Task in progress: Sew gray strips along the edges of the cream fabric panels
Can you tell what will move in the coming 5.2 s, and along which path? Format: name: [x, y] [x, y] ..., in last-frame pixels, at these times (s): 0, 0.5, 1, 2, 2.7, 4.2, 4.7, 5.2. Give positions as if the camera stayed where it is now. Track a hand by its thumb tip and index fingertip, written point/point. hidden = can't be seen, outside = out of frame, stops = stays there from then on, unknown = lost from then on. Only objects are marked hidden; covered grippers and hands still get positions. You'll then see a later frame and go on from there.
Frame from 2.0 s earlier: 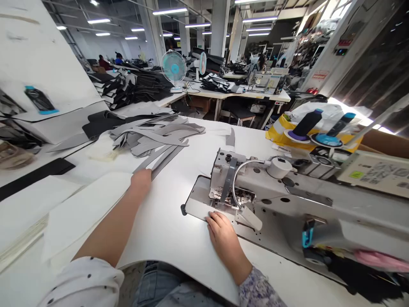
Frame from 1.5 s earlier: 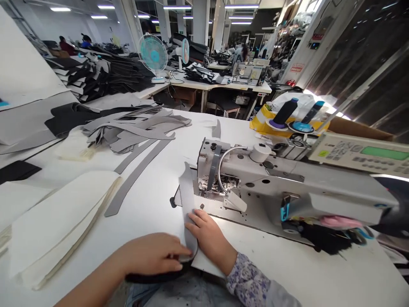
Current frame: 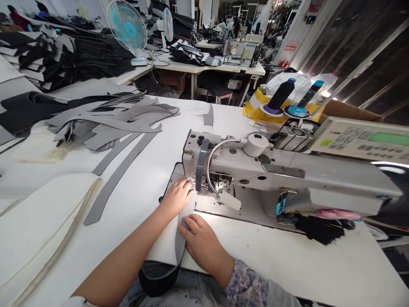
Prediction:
gray fabric strip: [180, 246] [173, 247] [172, 242] [173, 247] [190, 211] [181, 259] [181, 257] [183, 251]
cream fabric panel: hidden outside outside [12, 245] [153, 271] [161, 245] [159, 243] [162, 234]
left hand: [192, 191]/[193, 186] outside outside [6, 257]/[9, 261] [174, 218]/[173, 208] [187, 190]/[183, 188] unknown
right hand: [185, 237]/[179, 229] [188, 246]/[174, 237] [173, 284]/[169, 279] [169, 295]/[171, 290] [187, 244]/[183, 244] [185, 226]/[183, 225] [186, 225]/[184, 226] [188, 218]/[185, 219]

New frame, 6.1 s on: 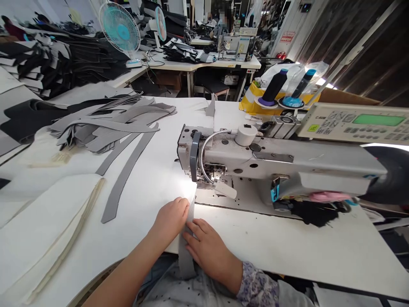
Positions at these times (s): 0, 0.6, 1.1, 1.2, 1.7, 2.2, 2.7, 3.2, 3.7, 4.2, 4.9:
gray fabric strip: [186, 247] [188, 240] [187, 224] [185, 225] [184, 216] [186, 205] [186, 207] [192, 192] hidden hidden hidden
cream fabric panel: [160, 200] [165, 182] [168, 173] [168, 171] [170, 164] [170, 159] [170, 156] [172, 152] [173, 147] hidden hidden
gray fabric strip: [127, 171] [127, 171] [127, 171] [127, 171] [127, 171] [127, 171] [127, 171] [127, 171] [127, 171] [127, 171] [178, 216]
left hand: [183, 207]/[185, 212] [185, 195]/[190, 195] [185, 194]/[186, 199] [185, 194]/[188, 197] [188, 189]/[191, 191] [183, 192]/[187, 194] [184, 191]/[190, 192] [188, 186]/[190, 190] [189, 174]/[191, 176] unknown
right hand: [186, 248]/[183, 236] [187, 232]/[184, 222] [186, 239]/[185, 230] [185, 238]/[184, 228] [184, 220]/[182, 208] [186, 220]/[184, 210] [187, 212]/[185, 204] [189, 209]/[186, 201] [191, 208]/[186, 201] [191, 207]/[185, 201] [182, 223]/[176, 216]

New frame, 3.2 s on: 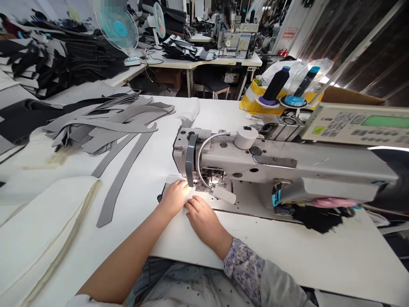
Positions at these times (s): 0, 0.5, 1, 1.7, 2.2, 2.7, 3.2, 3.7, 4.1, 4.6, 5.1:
gray fabric strip: [123, 173] [123, 173] [123, 173] [175, 222] [180, 255] [177, 251] [172, 246] [173, 249] [172, 238] stops
cream fabric panel: hidden hidden hidden hidden hidden hidden hidden outside outside outside [22, 244]
left hand: [186, 190]/[188, 193] [187, 177]/[190, 178] unknown
right hand: [187, 213]/[184, 205] [189, 212]/[184, 204] [189, 211]/[183, 205] [180, 228]/[174, 221] [192, 232]/[183, 223] [190, 223]/[181, 216] [189, 215]/[180, 205] [192, 221]/[180, 211] [176, 272]/[162, 270] [168, 283]/[169, 276] [174, 279]/[164, 281]

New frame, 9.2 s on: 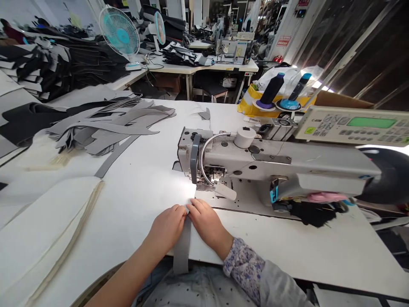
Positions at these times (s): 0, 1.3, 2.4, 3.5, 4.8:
gray fabric strip: [182, 246] [187, 245] [186, 218] [191, 198] hidden
cream fabric panel: [157, 200] [161, 180] [168, 167] [170, 160] hidden
left hand: [180, 216]/[182, 222] [183, 201]/[187, 204] [188, 196]/[192, 194] [186, 191]/[189, 194] [134, 155]/[136, 153]
right hand: [191, 213]/[187, 212] [186, 231]/[181, 221] [187, 219]/[184, 215] [190, 212]/[187, 208] [191, 209]/[185, 201]

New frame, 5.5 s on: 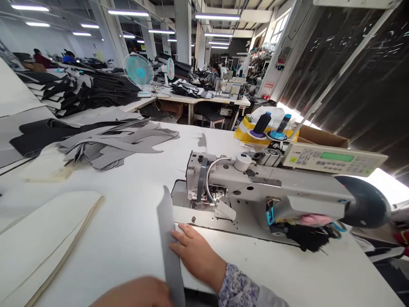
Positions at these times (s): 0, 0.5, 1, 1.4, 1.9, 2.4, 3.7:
gray fabric strip: [171, 256] [183, 277] [187, 275] [183, 269] [183, 268] [187, 260] [184, 255]
cream fabric panel: hidden hidden hidden hidden hidden outside [39, 250]
right hand: [182, 250]/[171, 246] [195, 250]/[185, 238] [198, 249]/[189, 238] [195, 241]/[187, 231] [197, 235]/[188, 224] [192, 247]/[187, 232] [184, 277]/[172, 268]

